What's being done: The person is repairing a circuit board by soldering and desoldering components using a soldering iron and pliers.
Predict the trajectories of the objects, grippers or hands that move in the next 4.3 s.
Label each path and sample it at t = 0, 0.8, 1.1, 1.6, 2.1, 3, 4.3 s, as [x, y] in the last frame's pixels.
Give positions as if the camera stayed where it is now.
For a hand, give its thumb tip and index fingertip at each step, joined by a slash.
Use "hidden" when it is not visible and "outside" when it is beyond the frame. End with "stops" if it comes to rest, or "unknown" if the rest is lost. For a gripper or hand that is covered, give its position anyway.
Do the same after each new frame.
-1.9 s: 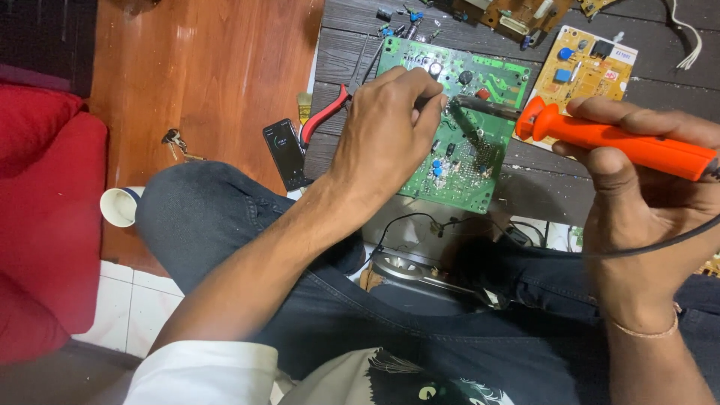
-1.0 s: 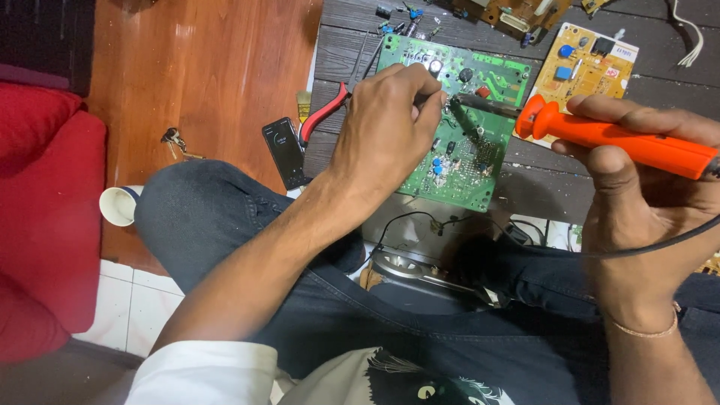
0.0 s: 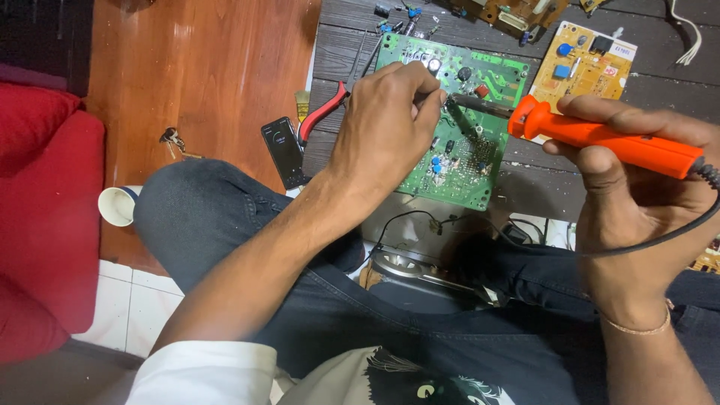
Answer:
right hand: [594, 149]/[627, 125] [610, 146]/[640, 124] [614, 151]/[644, 128] [592, 152]/[627, 127] [591, 150]/[620, 127] [598, 151]/[633, 129] [596, 150]/[630, 130]

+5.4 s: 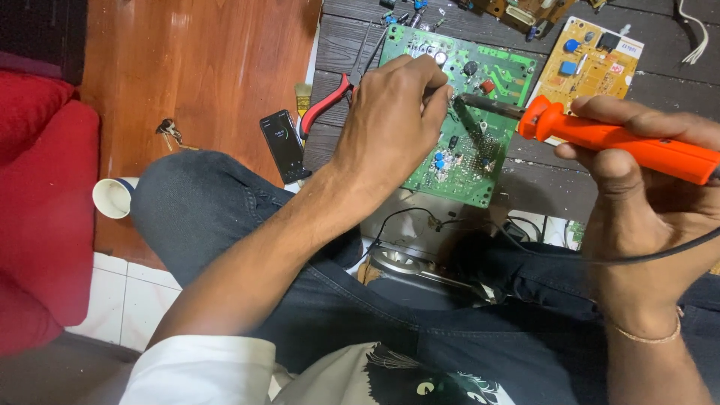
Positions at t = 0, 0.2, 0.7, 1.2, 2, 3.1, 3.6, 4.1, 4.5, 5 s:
orange soldering iron: [586, 132] [596, 129] [611, 127] [609, 126] [679, 125] hidden hidden [712, 105] [705, 117] [705, 124]
small dark capacitor: hidden hidden hidden [429, 85] [413, 93] hidden hidden hidden hidden hidden
left hand: [444, 90]/[439, 97] [444, 90]/[437, 99] [445, 90]/[438, 99] [441, 83]/[439, 77] [427, 97]/[431, 84] [411, 96]/[388, 110] [359, 53]/[367, 46] outside outside outside
right hand: [609, 146]/[642, 126] [625, 146]/[659, 127] [646, 149]/[673, 124] [642, 145]/[671, 120] [717, 151]/[715, 102] unknown

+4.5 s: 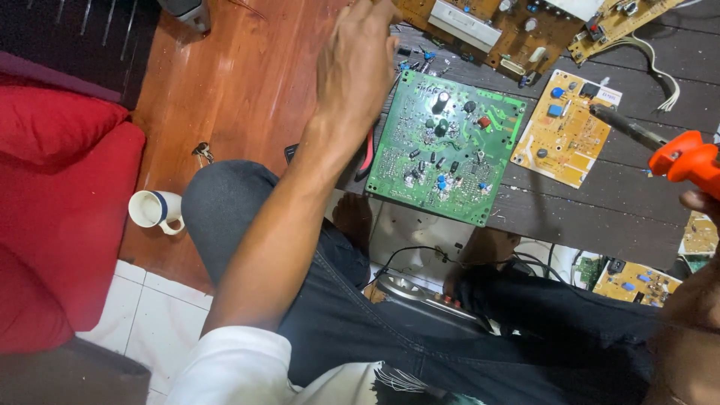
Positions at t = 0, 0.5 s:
right hand: [683, 182]/[673, 171] [712, 182]/[711, 151]

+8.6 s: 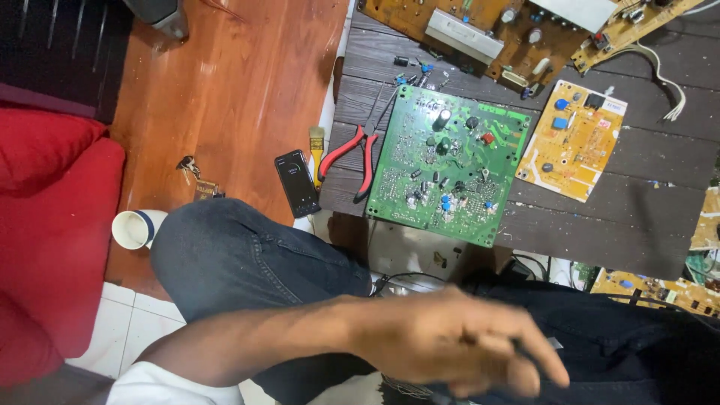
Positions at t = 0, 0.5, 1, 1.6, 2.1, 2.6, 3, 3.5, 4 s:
orange soldering iron: hidden hidden [688, 179] [592, 175] [596, 172] [602, 172] stops
left hand: [524, 370]/[548, 383] [397, 165]/[431, 115] [447, 152]/[452, 150] [445, 149]/[441, 151] [438, 154]/[444, 148] [432, 154]/[440, 150] [446, 147]/[441, 154] stops

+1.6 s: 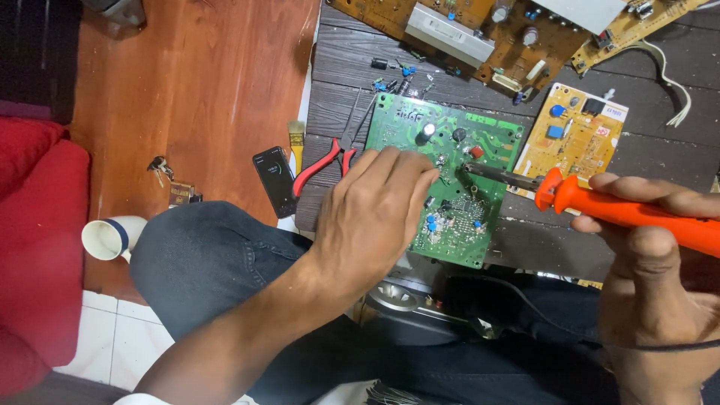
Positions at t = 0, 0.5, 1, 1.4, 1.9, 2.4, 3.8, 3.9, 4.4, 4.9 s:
left hand: [433, 173]/[428, 176] [425, 176]/[431, 171] [418, 175]/[427, 171] [433, 171]/[428, 179] [436, 170]/[427, 176] [433, 166]/[423, 179] stops
right hand: [663, 232]/[667, 198] [662, 226]/[667, 196] [664, 226]/[676, 195] [664, 228]/[675, 197] [661, 220]/[679, 195] stops

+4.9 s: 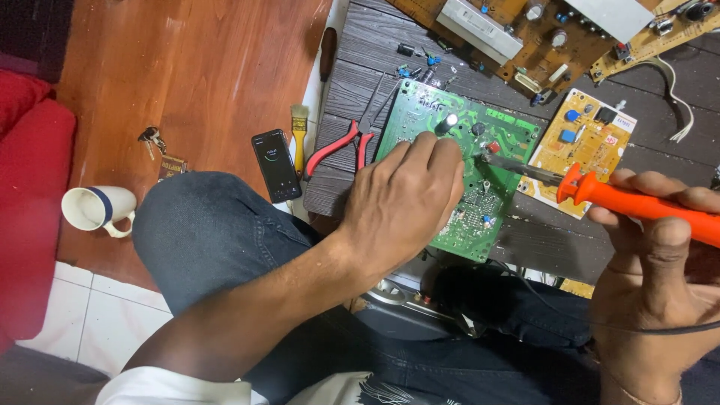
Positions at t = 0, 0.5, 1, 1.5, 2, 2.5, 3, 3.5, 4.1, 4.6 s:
left hand: [453, 156]/[443, 171] [451, 155]/[445, 171] [431, 159]/[450, 161] [429, 162]/[447, 170] [445, 156]/[446, 168] [440, 155]/[450, 162] [434, 164]/[454, 171] [435, 158]/[449, 164] [441, 155]/[454, 164] [455, 154]/[458, 162]

